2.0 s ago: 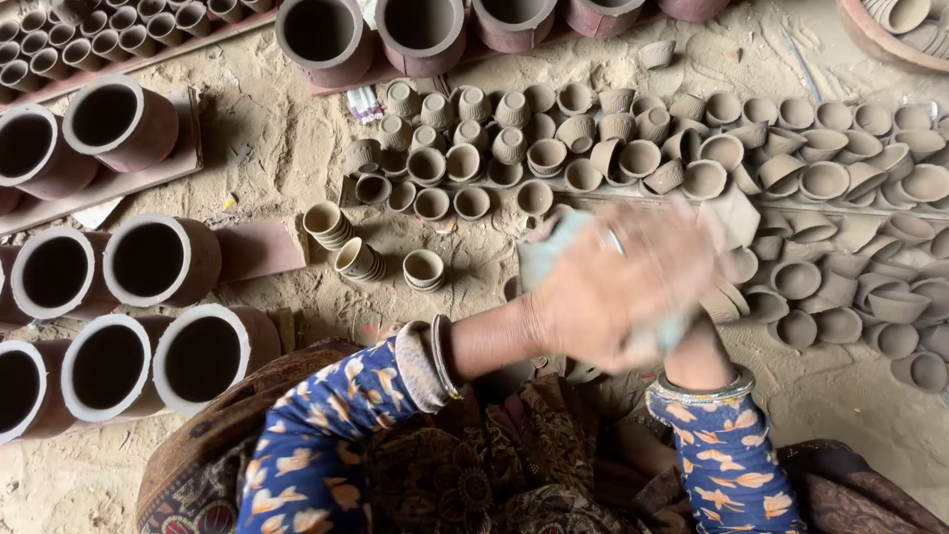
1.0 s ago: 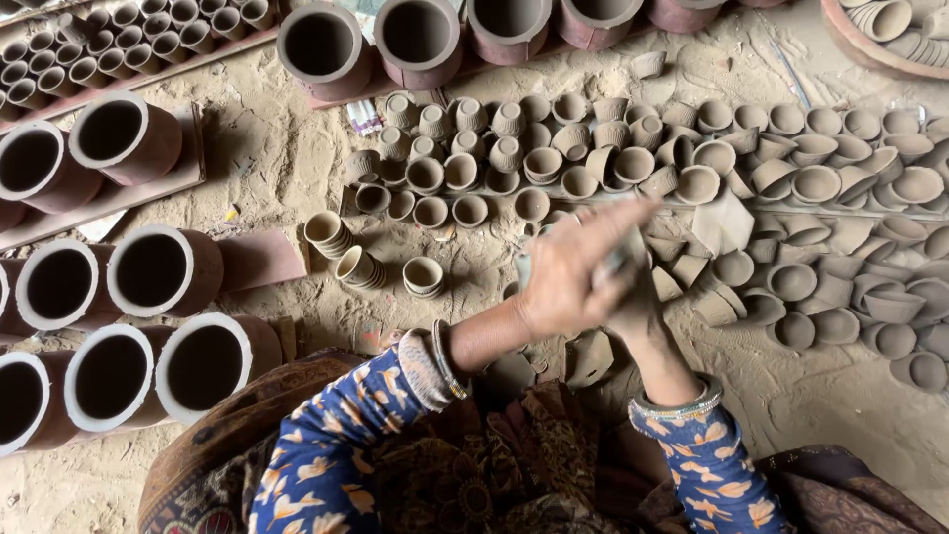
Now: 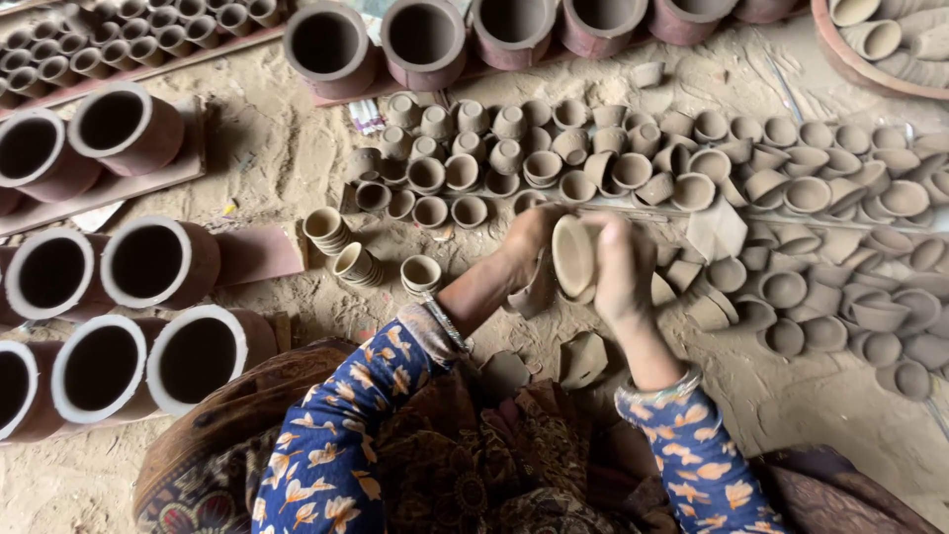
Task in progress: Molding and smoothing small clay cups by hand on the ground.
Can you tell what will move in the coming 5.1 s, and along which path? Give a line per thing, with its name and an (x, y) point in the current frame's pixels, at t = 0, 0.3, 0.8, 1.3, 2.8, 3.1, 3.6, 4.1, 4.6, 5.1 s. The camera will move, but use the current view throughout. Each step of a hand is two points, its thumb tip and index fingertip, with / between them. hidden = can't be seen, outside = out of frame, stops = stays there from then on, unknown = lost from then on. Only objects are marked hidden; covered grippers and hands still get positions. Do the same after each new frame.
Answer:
small ribbed clay cup: (578, 257) (660, 208) (659, 219) (609, 233) (618, 231) (619, 245) (616, 223) (606, 223) (608, 252) (630, 245)
blue-backed sandpaper sheet: (534, 285) (529, 187) (567, 189) (582, 233) (606, 259) (606, 270) (526, 216) (559, 253) (544, 236) (605, 258)
left hand: (562, 201)/(583, 208) (522, 144)/(534, 140) (600, 232)/(649, 194) (607, 226)/(619, 223) (625, 251)/(623, 219) (622, 299)/(632, 258) (590, 266)/(625, 230) (613, 266)/(623, 228) (567, 276)/(614, 260) (609, 278)/(629, 281)
right hand: (611, 226)/(584, 227) (700, 185)/(633, 188) (679, 182)/(641, 184) (642, 217)/(617, 196) (660, 201)/(631, 203) (658, 210)/(622, 208) (640, 176)/(608, 197) (646, 191)/(610, 202) (632, 212)/(604, 224) (670, 237)/(632, 214)

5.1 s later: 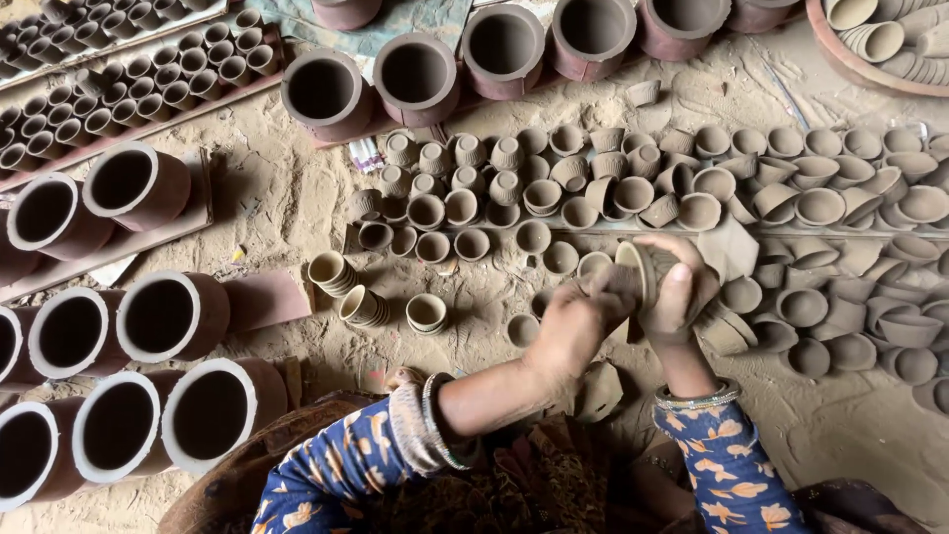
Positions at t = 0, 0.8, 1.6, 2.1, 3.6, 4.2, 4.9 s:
small ribbed clay cup: (638, 274) (621, 280) (604, 271) (616, 272) (699, 204) (601, 231) (643, 257)
blue-backed sandpaper sheet: (614, 288) (546, 258) (597, 290) (546, 254) (483, 208) (566, 239) (528, 219)
left hand: (619, 308)/(639, 309) (576, 303)/(620, 284) (618, 290)/(621, 287) (589, 316)/(628, 280) (494, 198)/(505, 180) (552, 207)/(592, 194) (501, 187)/(526, 182)
right hand: (676, 266)/(637, 243) (636, 242)/(612, 256) (645, 236)/(618, 240) (637, 230)/(612, 251) (655, 215)/(698, 178) (586, 252)/(600, 227) (688, 212)/(633, 219)

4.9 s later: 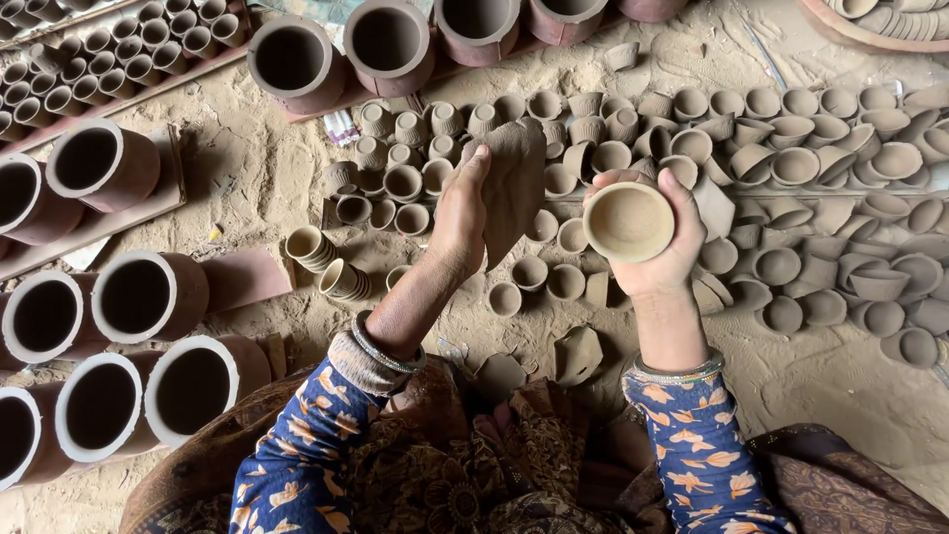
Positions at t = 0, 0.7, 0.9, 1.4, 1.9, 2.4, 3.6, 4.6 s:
small ribbed clay cup: (629, 221) (641, 207) (627, 211) (624, 216) (622, 221) (612, 227) (642, 205) (623, 226)
blue-backed sandpaper sheet: (510, 185) (579, 245) (576, 250) (581, 244) (584, 270) (489, 149) (525, 170) (545, 241)
left hand: (480, 151)/(508, 146) (613, 307)/(655, 260) (616, 303)/(657, 262) (628, 299)/(659, 253) (627, 327)/(660, 281) (475, 138)/(492, 102) (519, 188)/(527, 136) (587, 277)/(622, 239)
right hand: (675, 171)/(617, 180) (668, 203)/(650, 171) (652, 213)/(646, 177) (648, 206)/(618, 194) (643, 199)/(615, 190) (656, 198)/(631, 186) (708, 160)/(652, 164) (657, 179)/(623, 191)

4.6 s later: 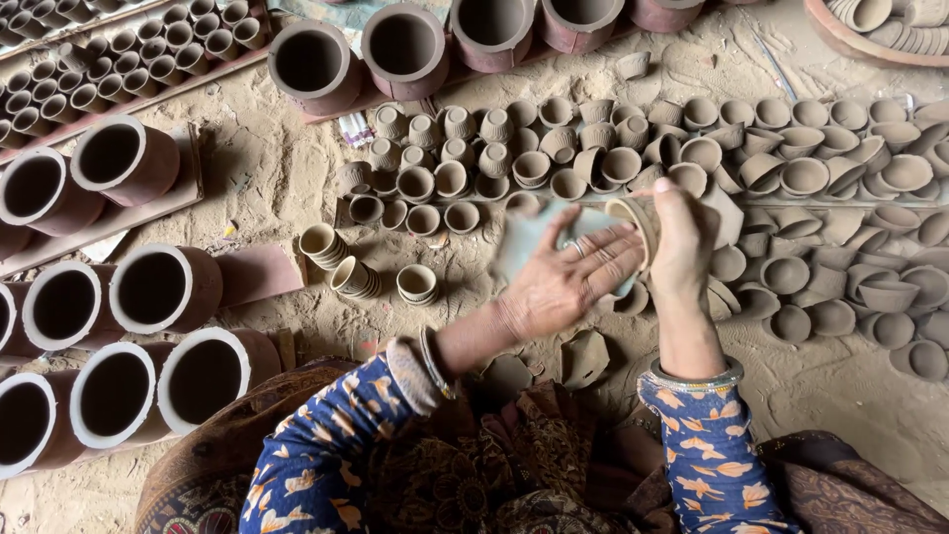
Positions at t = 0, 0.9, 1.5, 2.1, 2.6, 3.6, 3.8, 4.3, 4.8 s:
small ribbed clay cup: (636, 231) (646, 227) (633, 247) (608, 230) (620, 244) (622, 243) (625, 246) (664, 226) (603, 194)
blue-backed sandpaper sheet: (558, 245) (536, 161) (615, 280) (586, 243) (547, 238) (546, 224) (572, 278) (480, 142) (501, 173)
left hand: (599, 282)/(636, 244) (537, 170)/(556, 133) (632, 297)/(644, 256) (622, 267)/(624, 252) (604, 294)/(637, 259) (587, 278)/(627, 249) (610, 298)/(633, 258) (457, 121)/(485, 89) (478, 135)/(500, 110)
right hand: (671, 185)/(637, 197) (696, 183)/(656, 189) (678, 214)/(641, 213) (636, 205)/(615, 203) (650, 199)/(625, 212) (641, 199)/(611, 214) (657, 209)/(627, 221) (705, 183)/(635, 199) (649, 182)/(616, 165)

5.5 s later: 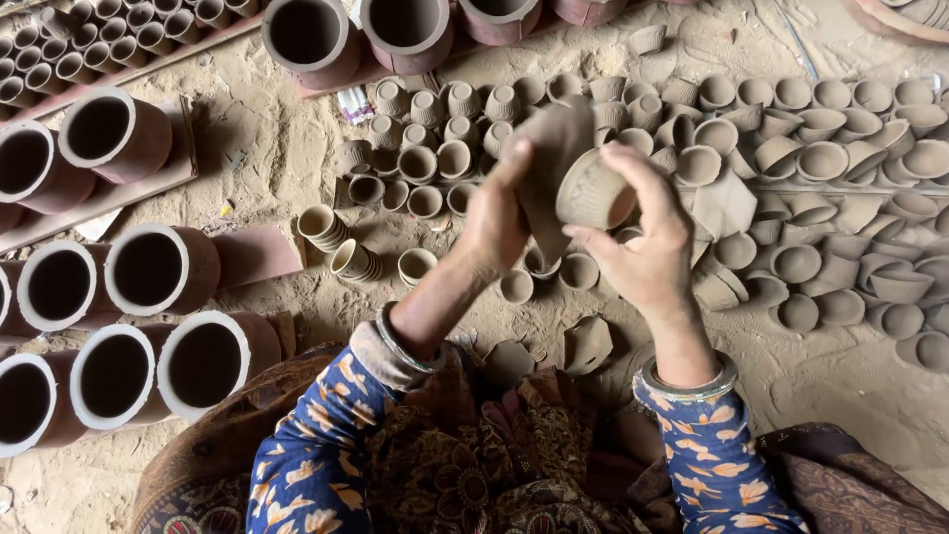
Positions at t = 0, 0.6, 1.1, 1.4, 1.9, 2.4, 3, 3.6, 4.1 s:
small ribbed clay cup: (595, 190) (587, 189) (606, 181) (609, 172) (578, 197) (551, 218) (563, 214) (581, 212) (596, 209)
blue-backed sandpaper sheet: (552, 166) (560, 229) (556, 177) (554, 175) (586, 162) (539, 162) (520, 174) (533, 207) hidden
left hand: (519, 143)/(548, 129) (528, 155)/(573, 152) (538, 147)/(584, 138) (539, 144)/(583, 122) (597, 202)/(583, 126) (543, 158)/(549, 109) (495, 128)/(525, 103) (589, 184)/(580, 110) (580, 183)/(576, 122)
right hand: (562, 229)/(610, 158) (569, 220)/(620, 137) (601, 211)/(605, 195) (595, 211)/(606, 181) (580, 218)/(580, 216) (552, 249)/(574, 262) (578, 259)/(586, 261) (583, 226)/(585, 218) (583, 236)/(578, 241)

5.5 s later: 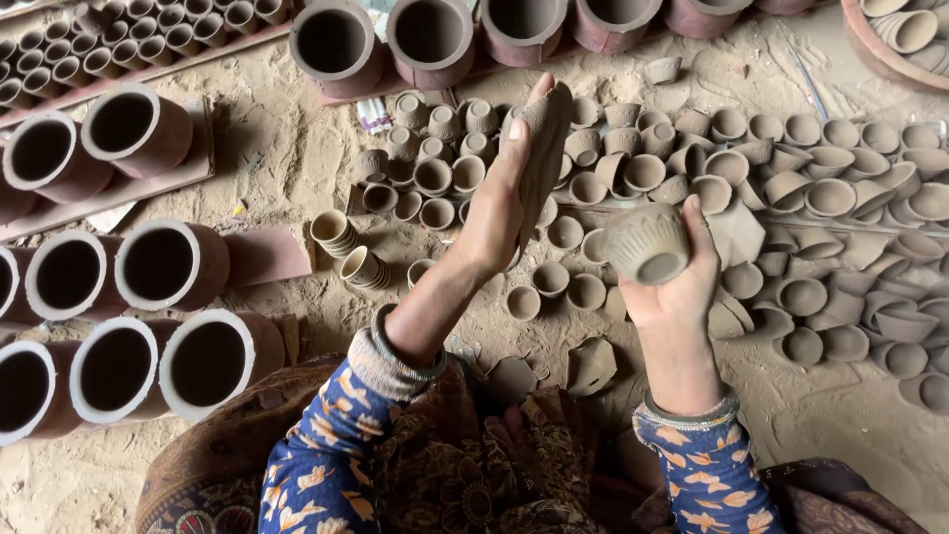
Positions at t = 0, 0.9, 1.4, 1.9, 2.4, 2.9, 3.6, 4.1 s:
small ribbed clay cup: (649, 243) (581, 293) (597, 271) (577, 286) (558, 299) (611, 274) (650, 232) (603, 198)
blue-backed sandpaper sheet: (546, 151) (546, 230) (551, 249) (557, 269) (571, 289) (589, 313) (542, 188) (561, 189)
left hand: (522, 126)/(550, 82) (625, 203)/(640, 135) (596, 192)/(603, 114) (674, 292)/(700, 217) (596, 199)/(609, 143) (629, 247)/(655, 181) (514, 154)/(541, 114) (536, 145)/(573, 111)
right hand: (698, 203)/(668, 202) (613, 247)/(592, 264) (648, 225)/(627, 220) (650, 258)/(640, 232) (600, 255)/(578, 284) (647, 228)/(620, 208) (688, 200)/(668, 199) (652, 198)/(619, 175)

